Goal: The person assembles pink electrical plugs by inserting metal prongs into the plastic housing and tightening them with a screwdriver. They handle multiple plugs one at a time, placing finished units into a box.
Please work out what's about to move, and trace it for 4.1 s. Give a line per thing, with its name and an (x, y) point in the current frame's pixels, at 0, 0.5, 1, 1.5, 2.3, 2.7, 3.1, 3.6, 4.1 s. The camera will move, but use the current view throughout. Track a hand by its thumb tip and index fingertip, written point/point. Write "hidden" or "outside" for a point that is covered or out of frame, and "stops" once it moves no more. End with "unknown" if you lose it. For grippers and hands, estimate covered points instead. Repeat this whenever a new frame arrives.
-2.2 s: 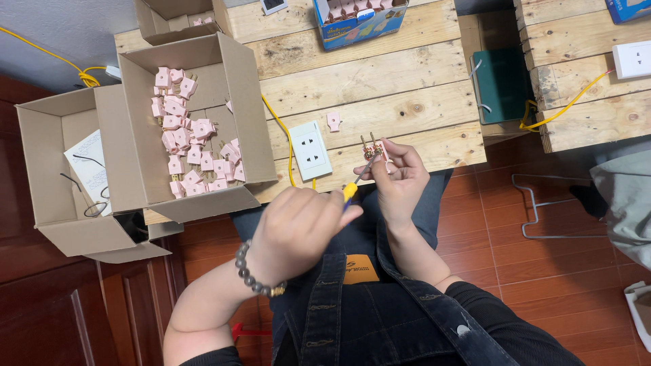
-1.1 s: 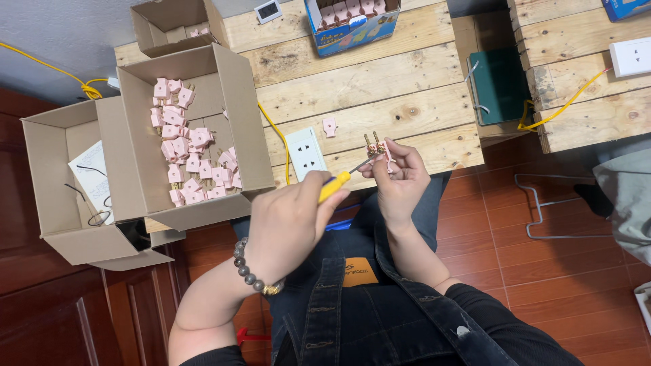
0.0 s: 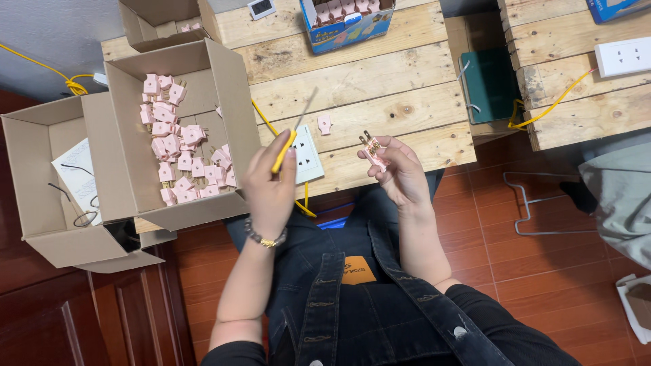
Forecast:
yellow and blue screwdriver: (290, 139) (352, 135) (323, 155) (362, 121) stops
open pink plug with metal prongs: (372, 153) (378, 152) (399, 150) (402, 142) (403, 140) (391, 138) (353, 154) (362, 145) (366, 155)
yellow cable with stripped wire ends: (273, 130) (273, 130) (273, 130) (273, 130) (273, 130) (246, 145) (130, 153) (219, 213) (253, 245)
left hand: (286, 151)/(286, 132) (361, 156)/(358, 134) (319, 166)/(317, 150) (364, 135)/(370, 125) (277, 111)/(268, 98) (283, 110)/(274, 96) (271, 89)/(279, 80) (289, 164)/(296, 146) (282, 175)/(280, 172)
right hand: (379, 152)/(372, 142) (383, 153)/(381, 139) (401, 154)/(410, 145) (405, 143)/(406, 126) (408, 142)/(404, 125) (395, 141)/(390, 129) (355, 154)/(351, 143) (365, 148)/(363, 132) (369, 157)/(366, 142)

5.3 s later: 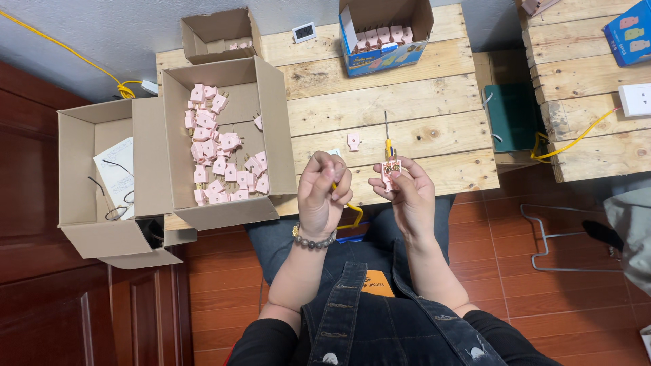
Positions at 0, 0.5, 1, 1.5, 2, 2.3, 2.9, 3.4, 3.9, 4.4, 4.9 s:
open pink plug with metal prongs: (392, 172) (383, 168) (381, 169) (377, 165) (381, 166) (365, 187) (347, 187) (358, 181) (380, 166) (375, 175) (374, 178)
yellow cable with stripped wire ends: (355, 208) (370, 199) (363, 200) (359, 200) (368, 201) (346, 211) (357, 212) (365, 205) (352, 215) (366, 209) (366, 213)
left hand: (333, 167)/(327, 167) (338, 175)/(344, 167) (344, 175)/(331, 174) (358, 185)/(347, 184) (352, 187)/(347, 164) (345, 168)/(340, 157) (344, 153)/(345, 152) (354, 165)/(359, 164) (353, 192)/(340, 181) (364, 189)/(352, 192) (361, 189)/(352, 193)
right hand: (394, 172)/(392, 159) (386, 170)/(386, 156) (384, 171)/(384, 157) (377, 170)/(385, 154) (381, 172)/(389, 155) (363, 195)/(369, 178) (353, 193)/(352, 179) (359, 187)/(359, 175) (380, 173)/(389, 153) (377, 181)/(384, 158) (379, 179)/(384, 162)

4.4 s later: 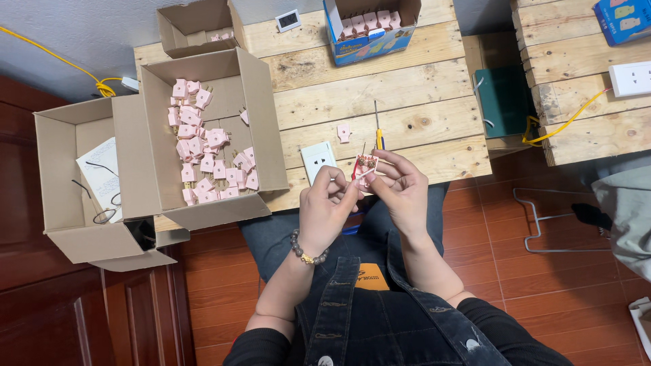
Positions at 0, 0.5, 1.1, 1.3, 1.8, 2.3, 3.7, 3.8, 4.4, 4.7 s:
open pink plug with metal prongs: (366, 169) (365, 171) (371, 170) (371, 168) (368, 166) (364, 165) (367, 177) (367, 184) (360, 172) (363, 171)
yellow cable with stripped wire ends: (354, 209) (355, 212) (353, 191) (347, 203) (356, 183) (351, 182) (356, 211) (356, 214) (360, 207) (362, 206)
left hand: (355, 183)/(343, 187) (352, 184)/(343, 189) (354, 182)/(357, 174) (356, 182)/(359, 177) (355, 185)/(360, 171) (358, 190)/(359, 174) (363, 177)/(367, 173) (367, 177)/(368, 168) (362, 142)/(368, 145) (350, 149)/(354, 153)

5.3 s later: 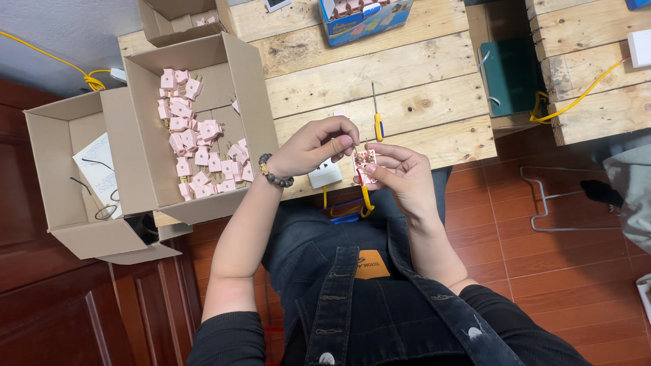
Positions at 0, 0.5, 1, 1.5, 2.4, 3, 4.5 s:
left hand: (352, 137)/(356, 145) (360, 138)/(363, 143) (360, 137)/(363, 145) (361, 139)/(364, 146) (357, 175)/(357, 169) (358, 164)/(356, 160) (362, 158)/(362, 160)
right hand: (365, 166)/(367, 145) (368, 167)/(370, 146) (367, 170)/(369, 148) (367, 171)/(369, 149) (370, 164)/(374, 144) (369, 170)/(372, 148) (370, 175)/(381, 151)

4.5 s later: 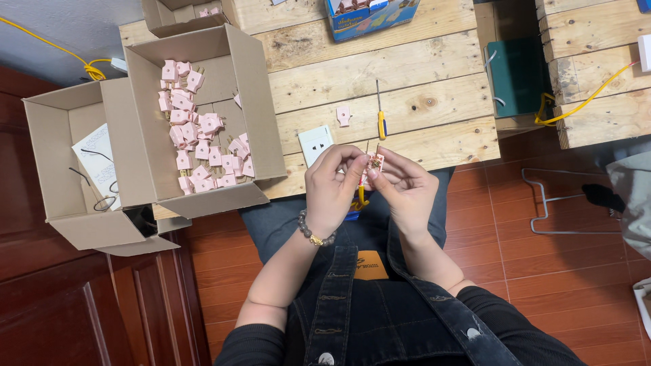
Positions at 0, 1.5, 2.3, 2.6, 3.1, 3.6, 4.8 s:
left hand: (363, 154)/(362, 156) (365, 157)/(363, 153) (365, 164)/(371, 157) (364, 166)/(370, 160) (361, 169)/(367, 160) (363, 166)/(364, 155) (355, 173)/(362, 165)

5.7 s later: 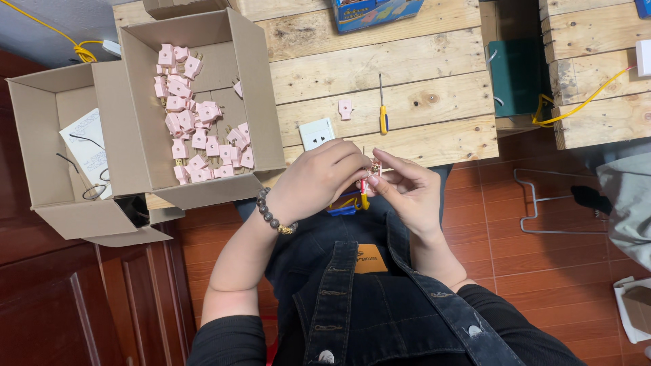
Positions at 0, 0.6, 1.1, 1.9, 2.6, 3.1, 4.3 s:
open pink plug with metal prongs: (371, 172) (374, 171) (375, 176) (380, 175) (388, 156) (384, 159) (407, 145)
yellow cable with stripped wire ends: (364, 201) (368, 202) (370, 204) (368, 198) (371, 193) (373, 190) (390, 181)
left hand: (367, 171)/(364, 167) (369, 172)/(366, 172) (369, 172)/(369, 169) (378, 164)/(376, 161) (388, 158)/(381, 160) (369, 163)/(372, 156) (416, 325)/(430, 333)
right hand: (371, 181)/(379, 154) (373, 182)/(381, 154) (377, 184)/(383, 157) (376, 179)/(386, 151) (383, 167)/(396, 145) (381, 170)/(395, 143) (405, 154)/(422, 124)

